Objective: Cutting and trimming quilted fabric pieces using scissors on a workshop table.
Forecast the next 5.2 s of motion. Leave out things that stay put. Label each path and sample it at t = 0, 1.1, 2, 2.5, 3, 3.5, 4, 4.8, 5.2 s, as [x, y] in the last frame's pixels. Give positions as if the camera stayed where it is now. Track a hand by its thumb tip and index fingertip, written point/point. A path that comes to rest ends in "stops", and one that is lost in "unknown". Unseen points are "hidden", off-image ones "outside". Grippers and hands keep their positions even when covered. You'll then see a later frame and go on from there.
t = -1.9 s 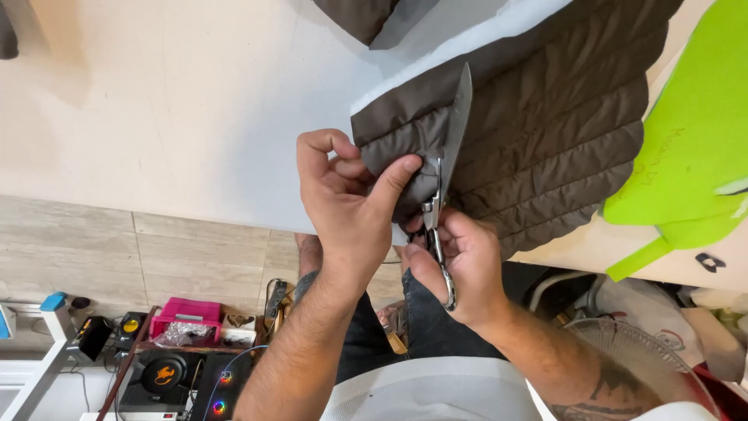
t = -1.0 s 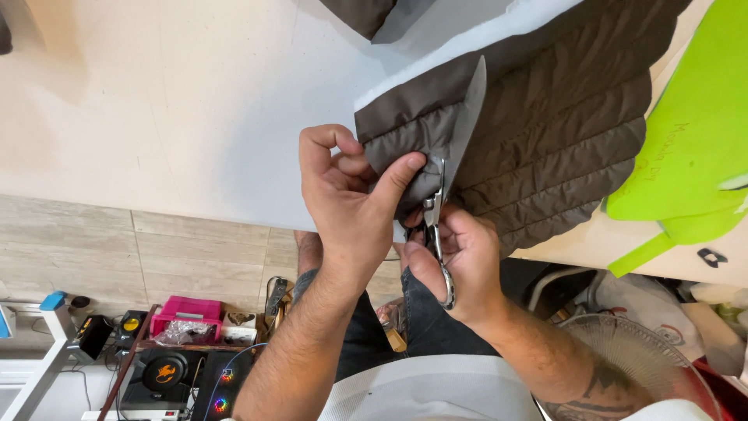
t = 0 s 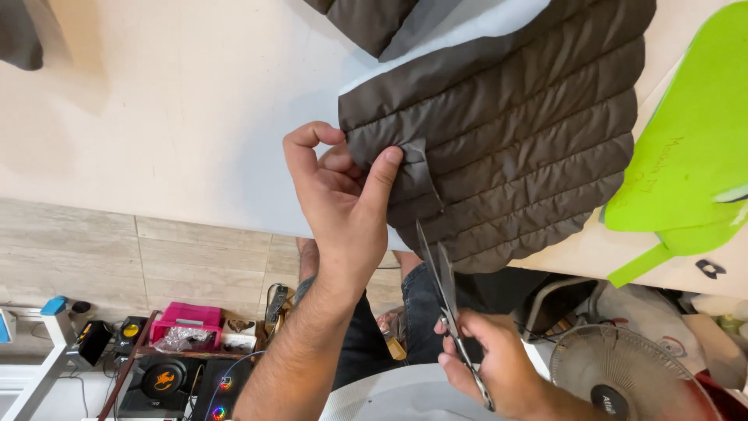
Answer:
large metal tailor scissors: [449, 313] [510, 322] [506, 409] [601, 382] outside [723, 287] [689, 326] [692, 310] [729, 253]
slit quilted panel, brown with white backing: [503, 134] [577, 189] [506, 74] [605, 135] [535, 205] [663, 343] [516, 122] [462, 60] outside
rounded brown quilted panel with strap: [368, 21] [368, 21] [368, 21] [368, 21] [368, 21] [368, 21] [368, 21] outside hidden
left hand: [391, 150]/[340, 146] [451, 163]/[403, 100] outside [561, 60]/outside [422, 240]/[291, 186] [565, 361]/[554, 324] [450, 302]/[492, 273] [351, 146]/[309, 117] outside
right hand: [439, 353]/[437, 335] [489, 358]/[512, 325] outside/[484, 414] [567, 403]/[586, 388] [739, 325]/outside [669, 327]/[705, 291] [640, 364]/[669, 327] [645, 346]/[688, 313] [669, 310]/[732, 252]

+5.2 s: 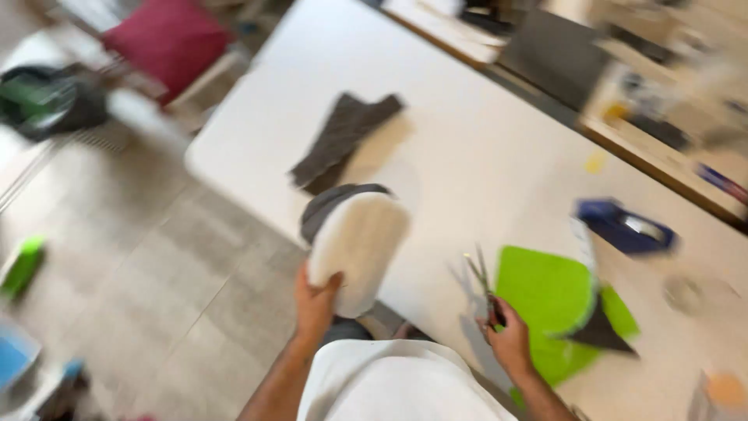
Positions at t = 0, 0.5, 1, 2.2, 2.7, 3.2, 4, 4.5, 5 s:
large metal tailor scissors: [489, 295] [264, 265] [153, 261] outside outside outside outside outside [129, 270]
slit quilted panel, brown with white backing: [356, 249] [155, 321] [22, 328] outside outside outside outside outside [168, 267]
rounded brown quilted panel with strap: [331, 203] [81, 304] outside outside outside outside outside [10, 305] [190, 289]
left hand: [339, 276]/[321, 259] [142, 351]/[89, 347] [20, 359]/outside outside outside outside outside outside [148, 277]/[131, 263]
right hand: [479, 320]/[491, 297] [283, 289]/[276, 257] [173, 285]/[175, 258] outside outside outside outside outside outside

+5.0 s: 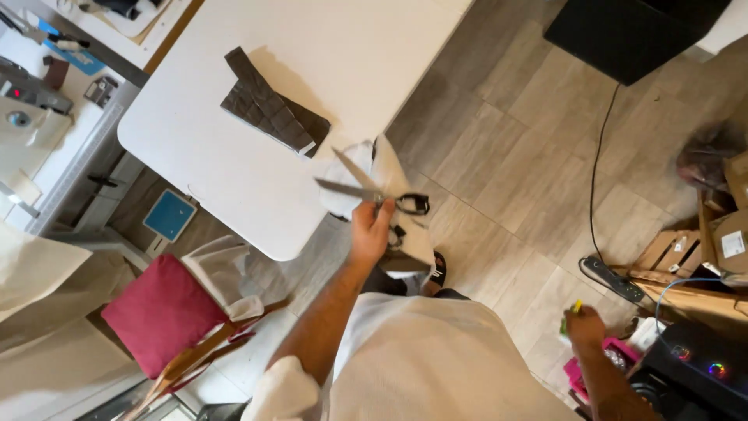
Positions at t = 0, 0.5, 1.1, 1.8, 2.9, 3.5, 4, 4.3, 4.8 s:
large metal tailor scissors: [379, 196] [357, 48] [325, 79] [399, 13] hidden outside stops
slit quilted panel, brown with white backing: [380, 193] outside [363, 34] stops
rounded brown quilted panel with strap: [409, 192] [398, 90] [325, 14] stops
green and yellow glue tube: [570, 318] [521, 161] outside outside stops
wooden chair with red cushion: [166, 322] [166, 322] [166, 322] [166, 322] [174, 325] [192, 317] [263, 294] [309, 279] [393, 251]
left hand: [389, 200]/[376, 223] [357, 10]/[365, 23] [325, 46]/[328, 58] outside [187, 353]/[174, 353] [214, 340]/[220, 343] unknown
right hand: [566, 309]/[572, 313] [515, 158]/[522, 153] outside outside [447, 65]/[458, 60] [439, 126]/[448, 127] [558, 74]/[561, 78] outside outside

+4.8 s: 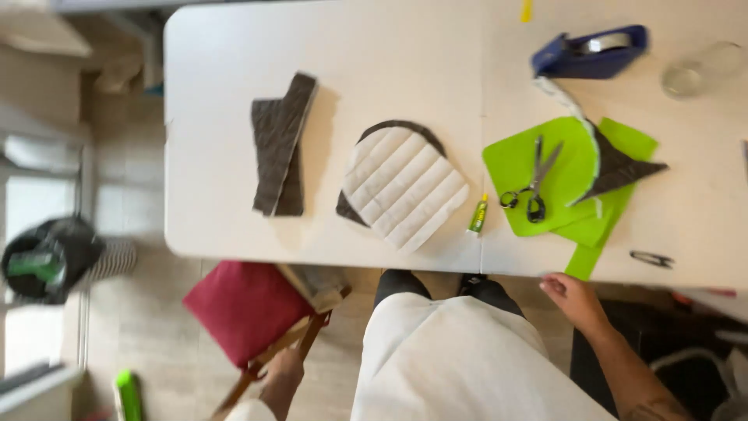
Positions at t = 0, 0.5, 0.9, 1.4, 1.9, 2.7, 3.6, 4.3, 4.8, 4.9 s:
large metal tailor scissors: [534, 186] [534, 186] [534, 186] [534, 186] [534, 186] [534, 186] [580, 179] [469, 199] [426, 205] [428, 205]
slit quilted panel, brown with white backing: [403, 187] [403, 187] [403, 187] [403, 187] [403, 187] [403, 187] [385, 182] [403, 241] [389, 214] [389, 214]
wooden chair with red cushion: [251, 316] [347, 328] [377, 331] [345, 315] stops
left hand: [292, 363]/[294, 362] [401, 420]/[395, 406] outside [348, 234]/[336, 210] [342, 224]/[335, 198] [355, 236]/[350, 220] [367, 239]/[369, 210] [370, 282]/[374, 244] [354, 225]/[346, 207] [343, 257]/[330, 239]
right hand: [543, 286]/[543, 280] [571, 282]/[568, 276] [593, 307]/[588, 307] [502, 254]/[501, 236] [476, 258]/[492, 232] [499, 218]/[519, 211] [569, 199]/[577, 195] [445, 217]/[454, 205] [424, 210]/[428, 200] [424, 212]/[429, 202]

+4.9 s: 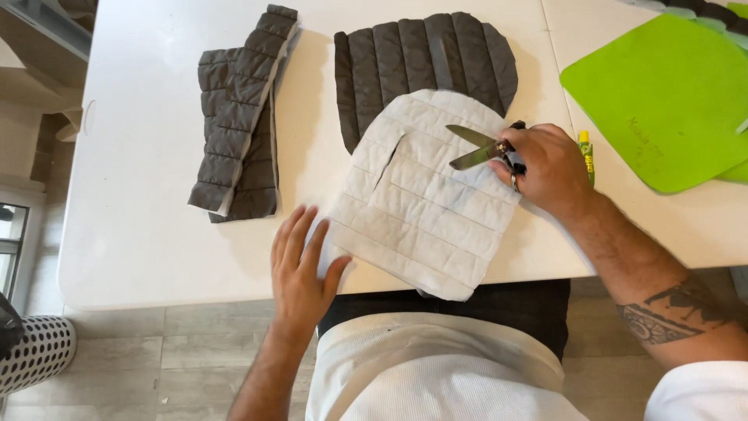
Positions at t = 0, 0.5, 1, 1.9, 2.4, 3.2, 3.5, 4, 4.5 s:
large metal tailor scissors: [497, 149] [500, 170] [516, 115] [500, 171] [477, 108] [476, 86] [493, 131] [462, 199] [458, 208]
slit quilted panel, brown with white backing: [424, 194] [424, 194] [424, 194] [418, 183] [425, 191] [460, 158] [451, 184] [442, 194] [445, 207]
left hand: [353, 252]/[327, 219] [451, 331]/[448, 330] [457, 260]/[457, 248] [416, 266]/[415, 250] [419, 282]/[414, 254] [405, 225]/[402, 207] [400, 247]/[395, 220] [392, 152]/[391, 159] [371, 168]/[383, 177]
right hand: [491, 159]/[501, 133] [494, 174]/[504, 145] [504, 136]/[510, 120] [496, 187]/[511, 163] [474, 144]/[489, 108] [483, 104]/[487, 67] [498, 177]/[501, 128] [511, 233]/[474, 187] [503, 236]/[467, 200]

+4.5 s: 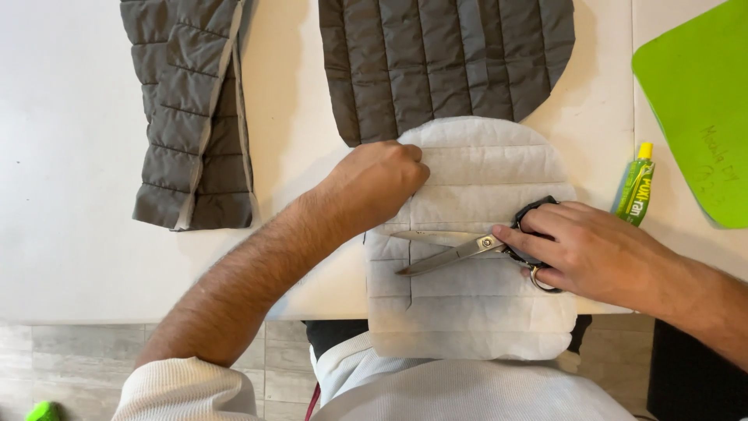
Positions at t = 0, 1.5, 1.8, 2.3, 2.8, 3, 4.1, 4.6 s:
large metal tailor scissors: [489, 242] [504, 222] [519, 197] [515, 187] [504, 180] [497, 180] [494, 179] [485, 178]
slit quilted panel, brown with white backing: [471, 237] [469, 236] [466, 233] [461, 225] [466, 229] [464, 232] [455, 237] [456, 236]
left hand: [381, 178]/[395, 191] [391, 167]/[410, 177] [393, 165]/[409, 172] [393, 154]/[408, 163] [395, 158]/[417, 167] [406, 158]/[412, 172] [404, 152]/[409, 167] [396, 152]/[404, 169]
right hand: [536, 271]/[499, 230] [548, 266]/[528, 211] [567, 239]/[549, 192] [559, 229]/[541, 184] [550, 222]/[531, 174] [540, 216]/[521, 174] [534, 212]/[518, 175] [528, 211]/[510, 176]

